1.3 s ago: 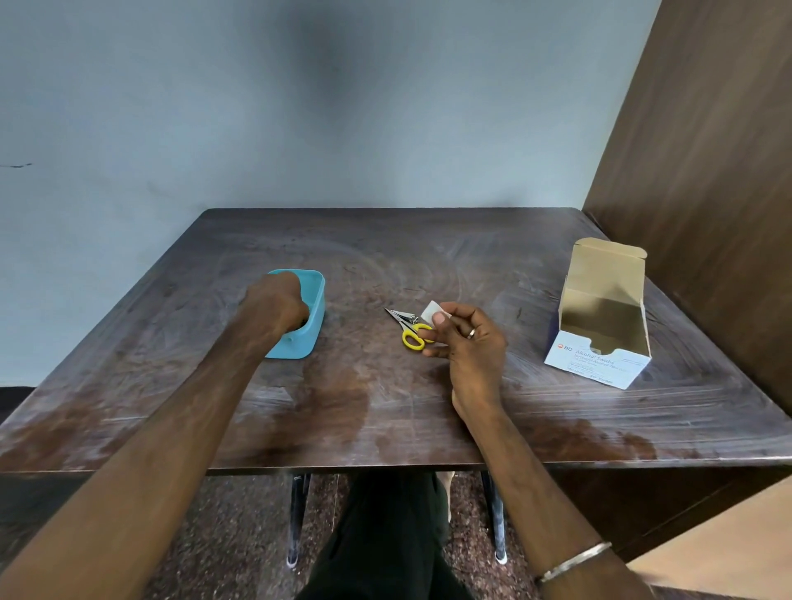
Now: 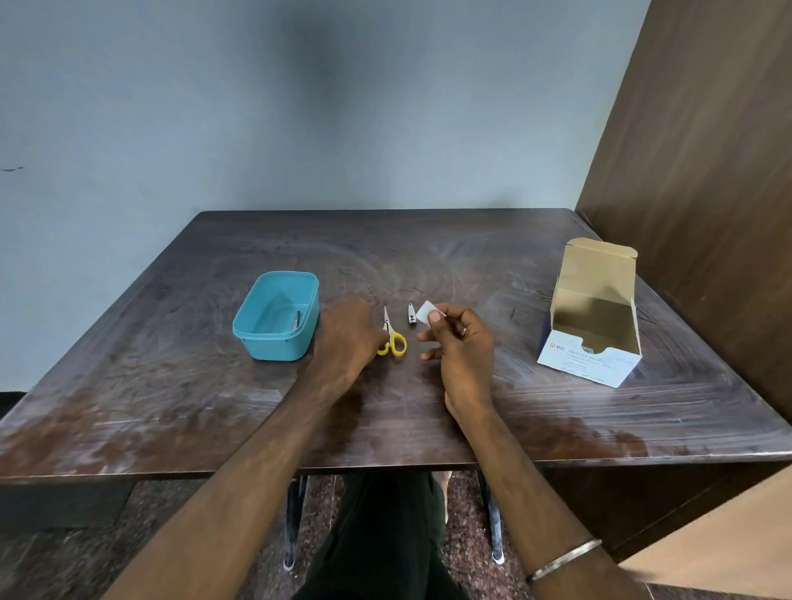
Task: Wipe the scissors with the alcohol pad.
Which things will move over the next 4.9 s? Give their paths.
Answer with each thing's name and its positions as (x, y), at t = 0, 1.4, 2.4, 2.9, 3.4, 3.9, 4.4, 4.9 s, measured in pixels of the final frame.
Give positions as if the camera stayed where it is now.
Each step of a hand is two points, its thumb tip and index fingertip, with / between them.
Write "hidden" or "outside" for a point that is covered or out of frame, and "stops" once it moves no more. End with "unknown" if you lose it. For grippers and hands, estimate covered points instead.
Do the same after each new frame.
yellow-handled scissors: (391, 334) (385, 319) (389, 327) (391, 331) (392, 333) (393, 331) (385, 327) (370, 326)
white alcohol pad: (427, 312) (404, 333) (393, 313) (399, 312) (399, 316) (403, 311) (409, 306) (399, 314)
left hand: (379, 335)/(367, 340) (381, 308)/(388, 321) (384, 319)/(390, 327) (387, 322)/(392, 331) (387, 326)/(392, 335) (388, 324)/(389, 320) (386, 331)/(386, 314) (382, 323)/(387, 323)
right hand: (433, 314)/(431, 309) (409, 331)/(404, 328) (393, 316)/(399, 315) (396, 313)/(399, 313) (397, 316)/(398, 318) (406, 309)/(399, 314) (412, 306)/(405, 311) (395, 316)/(398, 307)

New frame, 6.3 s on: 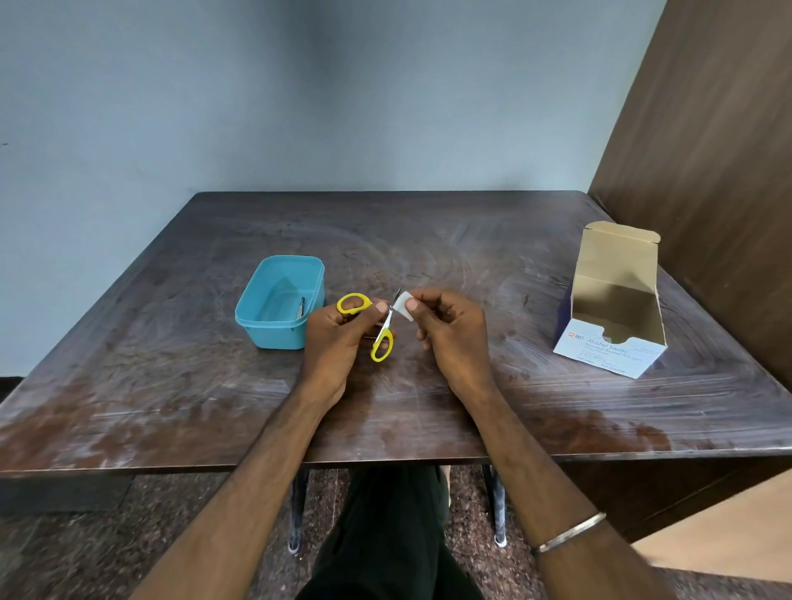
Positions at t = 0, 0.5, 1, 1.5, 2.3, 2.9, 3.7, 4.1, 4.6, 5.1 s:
yellow-handled scissors: (382, 317) (381, 318) (381, 317) (380, 317) (379, 317) (375, 317) (376, 305) (394, 307) (408, 314) (400, 307)
white alcohol pad: (403, 304) (390, 323) (390, 326) (388, 328) (387, 342) (397, 329) (400, 329) (441, 307) (436, 295) hidden
left hand: (381, 306)/(386, 309) (384, 308)/(389, 311) (378, 307)/(382, 313) (378, 307)/(381, 311) (377, 305)/(382, 308) (370, 302)/(375, 293) (375, 293)/(372, 293) (396, 300)/(393, 308) (411, 316)/(408, 325) (401, 310)/(401, 318)
right hand: (412, 300)/(408, 296) (387, 319)/(396, 318) (387, 326)/(393, 323) (390, 327)/(394, 327) (394, 346)/(396, 343) (393, 332)/(395, 328) (402, 315)/(425, 307) (443, 288)/(459, 292) (442, 288)/(456, 295) (423, 304)/(421, 293)

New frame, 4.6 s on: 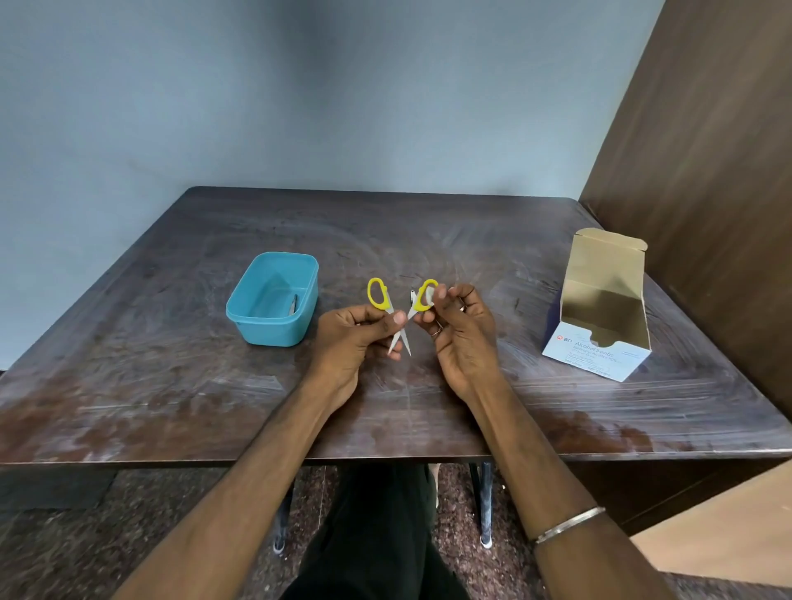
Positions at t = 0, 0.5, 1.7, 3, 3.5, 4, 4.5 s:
yellow-handled scissors: (401, 313) (393, 306) (398, 317) (404, 322) (387, 320) (365, 317) (367, 311)
white alcohol pad: (429, 296) hidden (430, 290) (412, 298) (387, 302) (383, 315) (389, 311)
left hand: (404, 316)/(400, 324) (395, 309)/(395, 318) (398, 323)/(399, 326) (392, 325)/(400, 335) (383, 324)/(392, 333) (376, 340)/(377, 338) (373, 319)/(382, 333)
right hand: (435, 289)/(449, 296) (416, 304)/(414, 293) (429, 294)/(437, 297) (413, 302)/(401, 298) (393, 317)/(385, 299) (390, 318)/(386, 309) (395, 313)/(388, 305)

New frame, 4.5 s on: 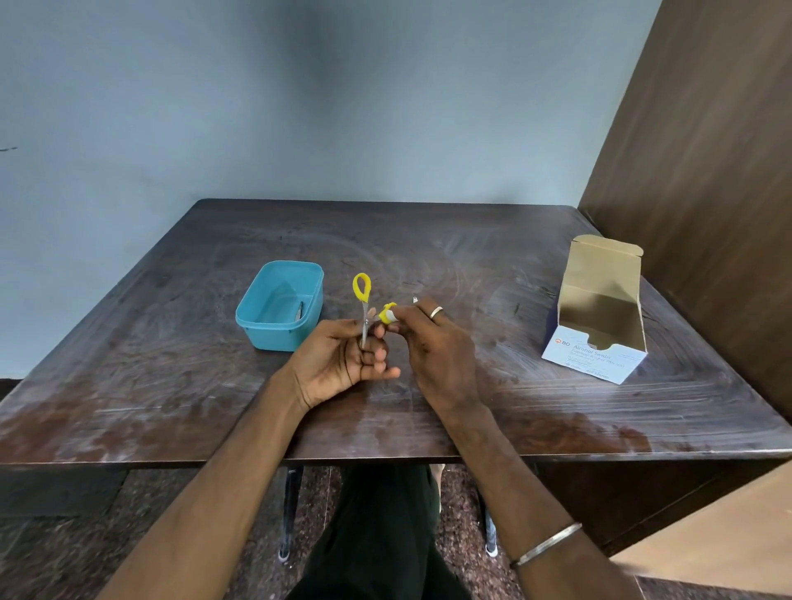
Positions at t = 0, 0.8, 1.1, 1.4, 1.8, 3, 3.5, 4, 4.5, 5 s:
yellow-handled scissors: (370, 315) (393, 320) (391, 326) (391, 319) (403, 330) (399, 324) (396, 322) (387, 317) (400, 316) (404, 318)
white alcohol pad: (391, 315) (419, 327) (420, 322) (421, 301) (437, 299) (399, 321) (405, 332) (399, 329) (433, 300) (431, 300)
left hand: (376, 324)/(385, 336) (379, 308)/(380, 297) (383, 311)/(383, 319) (380, 308)/(378, 323) (398, 333)/(394, 338) (389, 322)/(385, 306) (386, 327)/(382, 325) (375, 322)/(372, 319) (385, 326)/(385, 318) (396, 335)/(396, 324)
right hand: (397, 318)/(391, 310) (417, 300)/(430, 338) (423, 301)/(409, 326) (425, 308)/(408, 314) (435, 298)/(424, 309) (399, 323)/(389, 326) (410, 331)/(409, 346) (402, 327)/(394, 335) (437, 306)/(429, 301) (435, 307)/(430, 296)

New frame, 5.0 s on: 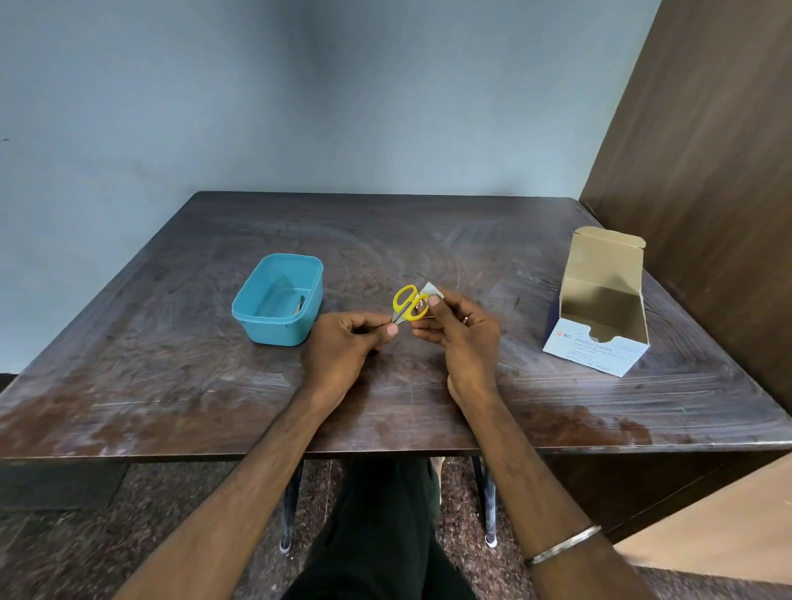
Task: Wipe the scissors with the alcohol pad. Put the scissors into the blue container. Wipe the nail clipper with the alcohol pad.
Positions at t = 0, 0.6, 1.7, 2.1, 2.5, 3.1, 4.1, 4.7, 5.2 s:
yellow-handled scissors: (403, 310) (371, 301) (365, 296) (345, 261) (286, 262) (295, 295) stops
white alcohol pad: (431, 293) (396, 326) (392, 326) (405, 314) (403, 315) (402, 315) (471, 292) (429, 301) (418, 306)
metal nail clipper: (417, 297) (417, 297) (417, 297) (417, 297) (417, 297) (417, 297) hidden (405, 296) (398, 316)
left hand: (395, 328)/(395, 317) (384, 324)/(371, 317) (376, 311)/(370, 304) (348, 275)/(340, 280) (287, 279)/(272, 282) (284, 296)/(270, 291) (439, 294)/(412, 302) (415, 301)/(406, 291) (411, 323)/(414, 299)
right hand: (435, 300)/(430, 289) (396, 328)/(397, 320) (391, 329)/(388, 332) (405, 315)/(401, 321) (403, 316)/(399, 321) (403, 317)/(398, 320) (468, 295)/(461, 296) (427, 302)/(425, 299) (413, 311)/(418, 301)

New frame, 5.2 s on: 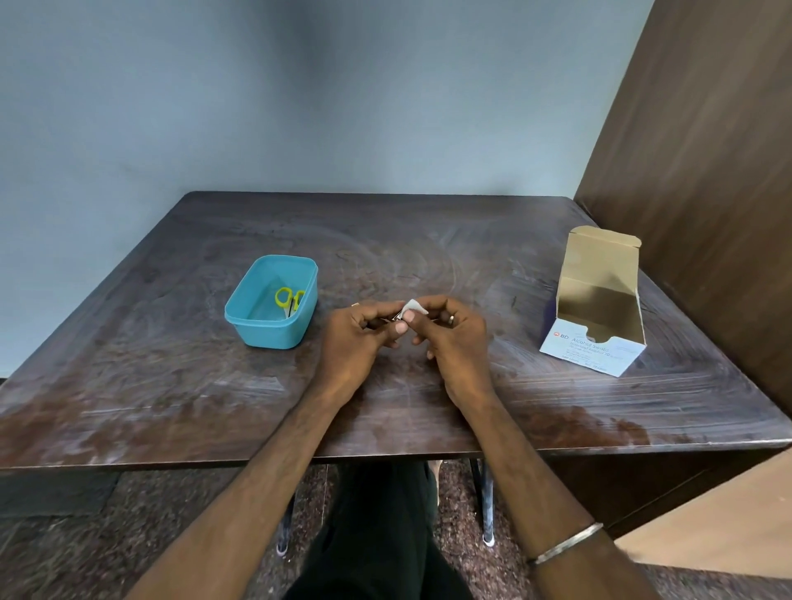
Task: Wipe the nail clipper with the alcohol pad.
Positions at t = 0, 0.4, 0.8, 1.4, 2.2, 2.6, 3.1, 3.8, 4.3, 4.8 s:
white alcohol pad: (413, 308) (417, 308) (414, 309) (412, 307) (424, 306) (432, 303) (437, 299) (405, 313) (409, 312) (411, 311)
metal nail clipper: (394, 318) (396, 320) (392, 322) (389, 307) (401, 313) (406, 311) (388, 305) (391, 340) stops
left hand: (407, 325)/(409, 301) (400, 332)/(406, 306) (400, 333)/(406, 308) (392, 314)/(392, 295) (403, 322)/(401, 314) (403, 322)/(397, 307) (391, 316)/(382, 291) (396, 328)/(403, 318) stops
right hand: (408, 312)/(414, 303) (412, 313)/(412, 307) (407, 314)/(413, 309) (406, 309)/(400, 312) (419, 307)/(412, 306) (427, 304)/(419, 317) (433, 303)/(431, 292) (402, 314)/(407, 306) (409, 310)/(403, 316) (416, 306)/(406, 318)

